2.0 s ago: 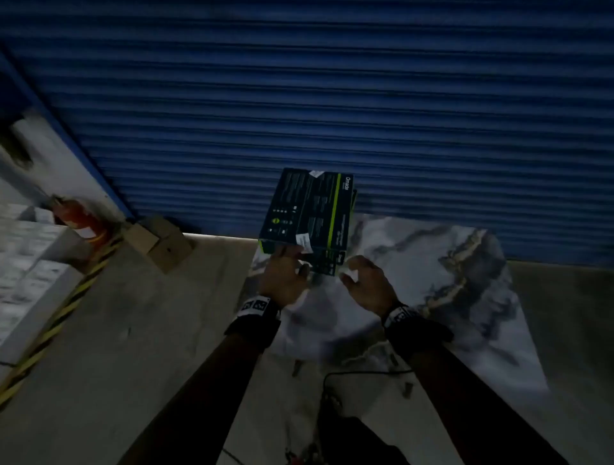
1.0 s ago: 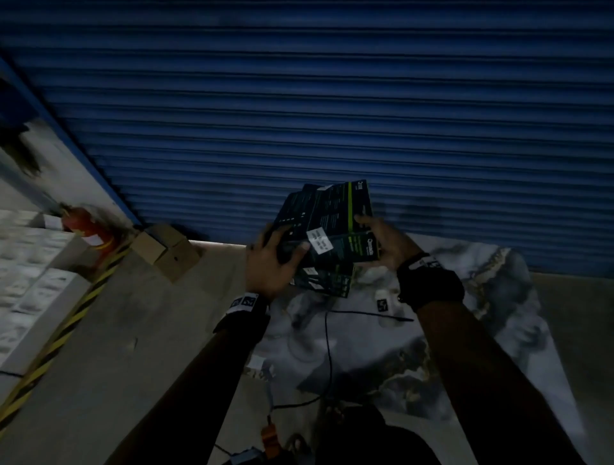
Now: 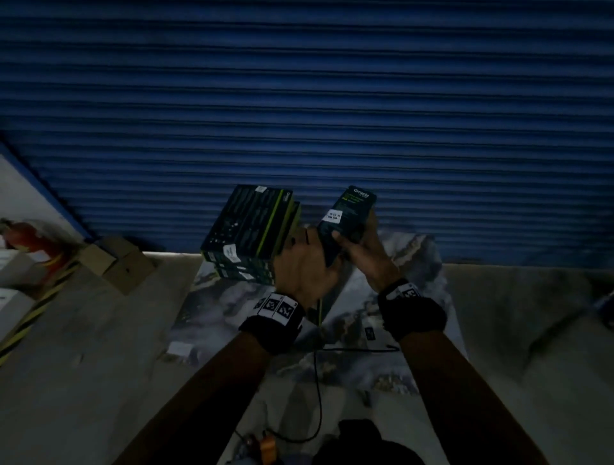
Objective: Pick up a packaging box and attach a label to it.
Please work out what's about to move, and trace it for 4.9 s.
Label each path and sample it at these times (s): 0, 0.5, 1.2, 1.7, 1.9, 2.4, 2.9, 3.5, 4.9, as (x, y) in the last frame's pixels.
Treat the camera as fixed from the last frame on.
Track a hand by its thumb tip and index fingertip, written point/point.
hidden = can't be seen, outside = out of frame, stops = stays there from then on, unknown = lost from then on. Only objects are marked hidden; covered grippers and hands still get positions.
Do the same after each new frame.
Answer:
dark green box with lime stripe: (341, 240) (344, 289) (339, 283) (351, 285) (352, 294) stops
white printed seal label: (333, 216) (337, 266) (333, 270) (348, 272) (349, 276) (347, 270) stops
left hand: (339, 254)/(312, 234) (338, 290)/(332, 265) (335, 280)/(331, 259) (338, 276)/(339, 254) (341, 280)/(340, 260) (340, 272)/(343, 255) (344, 275)/(343, 259) (344, 266)/(342, 265) (341, 274)/(344, 268)
right hand: (330, 233)/(363, 206) (352, 280)/(355, 250) (335, 301)/(338, 257) (355, 283)/(349, 251) (355, 289)/(347, 254) (347, 277)/(349, 260) (352, 263)/(348, 264) (349, 264)/(348, 257) (350, 290)/(351, 249)

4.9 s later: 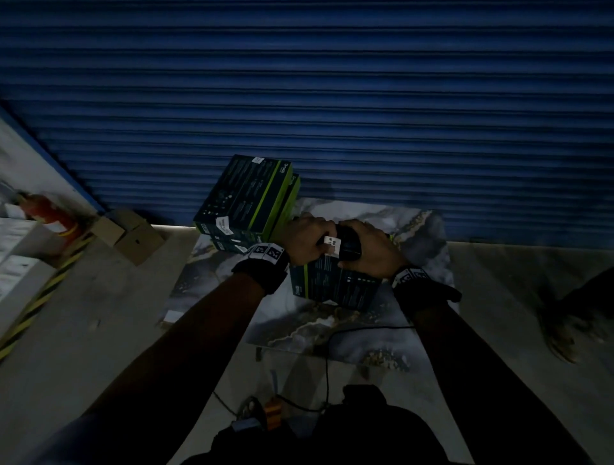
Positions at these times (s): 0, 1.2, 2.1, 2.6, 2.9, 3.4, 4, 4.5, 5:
left hand: (328, 248)/(331, 242) (338, 237)/(335, 228) (342, 242)/(339, 237) (338, 235)/(340, 231) (336, 231)/(339, 230) (340, 227)/(340, 229) (334, 229)/(337, 232) (339, 227)/(336, 217) (341, 241)/(335, 223)
right hand: (336, 265)/(340, 224) (334, 253)/(342, 225) (333, 255)/(340, 224) (333, 249)/(341, 223) (333, 249)/(340, 225) (333, 249)/(343, 228) (335, 249)/(348, 229) (344, 235)/(351, 228) (345, 239)/(350, 227)

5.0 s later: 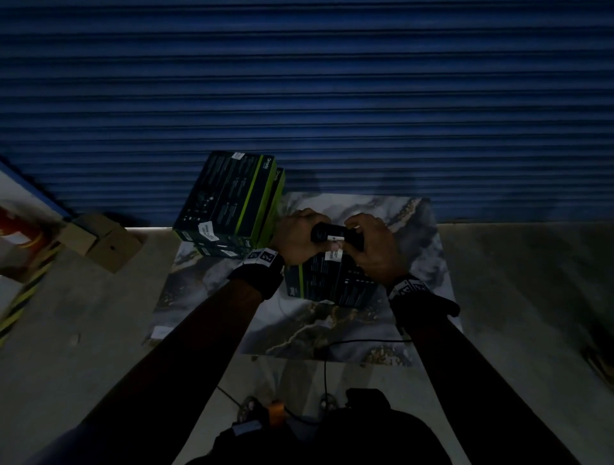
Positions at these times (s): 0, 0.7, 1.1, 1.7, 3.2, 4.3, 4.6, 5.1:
dark green box with lime stripe: (334, 268) (333, 268) (333, 268) (335, 261) (332, 256) stops
white printed seal label: (334, 250) (333, 254) (333, 251) (336, 237) (336, 229) stops
left hand: (339, 244)/(329, 224) (335, 243)/(328, 229) (339, 248)/(329, 227) (336, 236)/(331, 213) (333, 240)/(332, 206) (334, 232)/(331, 212) (332, 245)/(331, 208) (337, 236)/(333, 209)
right hand: (342, 241)/(347, 228) (342, 239)/(349, 228) (347, 233)/(346, 229) (348, 228)/(343, 219) (340, 236)/(348, 215) stops

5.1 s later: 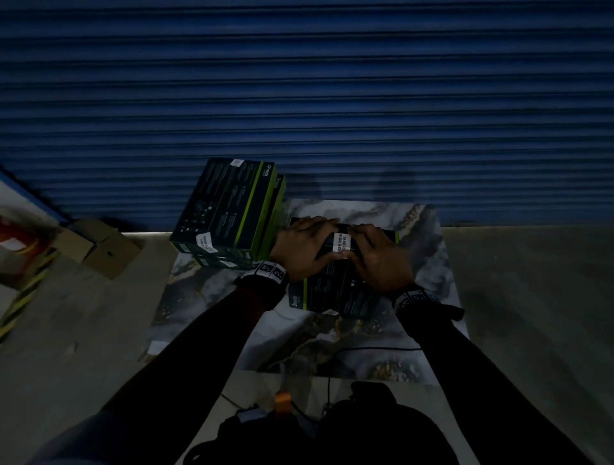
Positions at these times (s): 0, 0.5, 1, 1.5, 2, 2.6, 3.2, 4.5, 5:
dark green box with lime stripe: (337, 271) (338, 274) (338, 276) (334, 280) (350, 245) (351, 239) (346, 235) (338, 277) (340, 280)
white printed seal label: (342, 244) (341, 251) (340, 256) (339, 260) (318, 225) (286, 237) hidden hidden hidden
white printed seal label: hidden hidden hidden hidden hidden (421, 236) (406, 214) (341, 260) (344, 261)
left hand: (343, 251)/(337, 222) (346, 245)/(337, 227) (327, 233)/(335, 227) (340, 275)/(333, 231) (323, 234)/(312, 211) (292, 244)/(297, 241) (328, 263)/(307, 216) (342, 271)/(335, 246) (344, 260)/(341, 246)
right hand: (346, 251)/(354, 229) (344, 262)/(353, 233) (342, 249)/(351, 238) (353, 239)/(350, 241) (380, 264)/(406, 245) (395, 255)/(410, 237) (407, 243)/(414, 220) (348, 266)/(353, 245) (347, 271)/(354, 246)

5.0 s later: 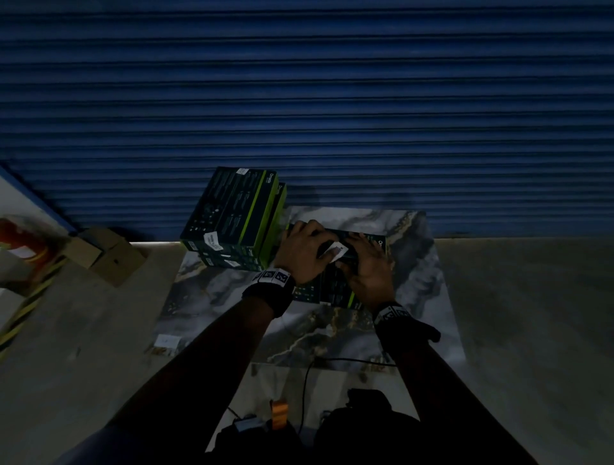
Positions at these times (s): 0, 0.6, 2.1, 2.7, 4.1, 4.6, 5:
right hand: (339, 260)/(346, 238) (343, 258)/(345, 243) (341, 264)/(349, 246) (344, 268)/(349, 248) (339, 264)/(345, 246) (350, 249)/(346, 246) (350, 257)/(351, 237)

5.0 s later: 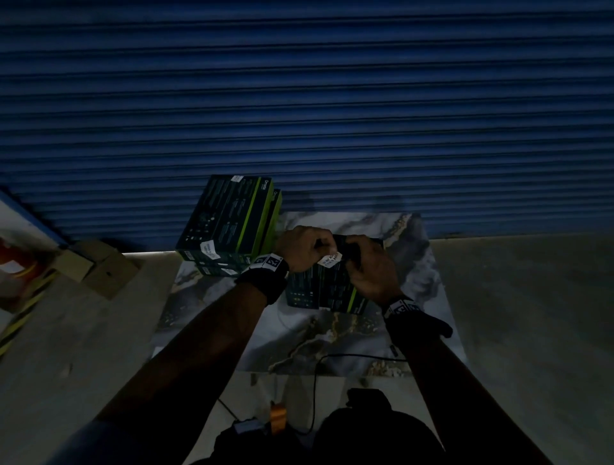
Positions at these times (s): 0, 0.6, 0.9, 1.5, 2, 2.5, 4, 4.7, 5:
white printed seal label: (330, 260) (329, 251) (326, 252) (318, 250) (314, 248) (327, 254) stops
left hand: (334, 248)/(334, 249) (323, 238)/(322, 240) (322, 248)/(322, 242) (316, 247)/(315, 241) (312, 246)/(311, 239) (324, 244)/(324, 242) (325, 247)/(328, 243) (328, 248)/(328, 246) (331, 250)/(327, 248)
right hand: (350, 262)/(350, 243) (332, 277)/(336, 253) (336, 271)/(340, 255) (325, 269)/(344, 253) (332, 262)/(344, 252) (323, 256)/(326, 256) (329, 262)/(339, 249) (333, 264)/(343, 244) (331, 264)/(343, 244)

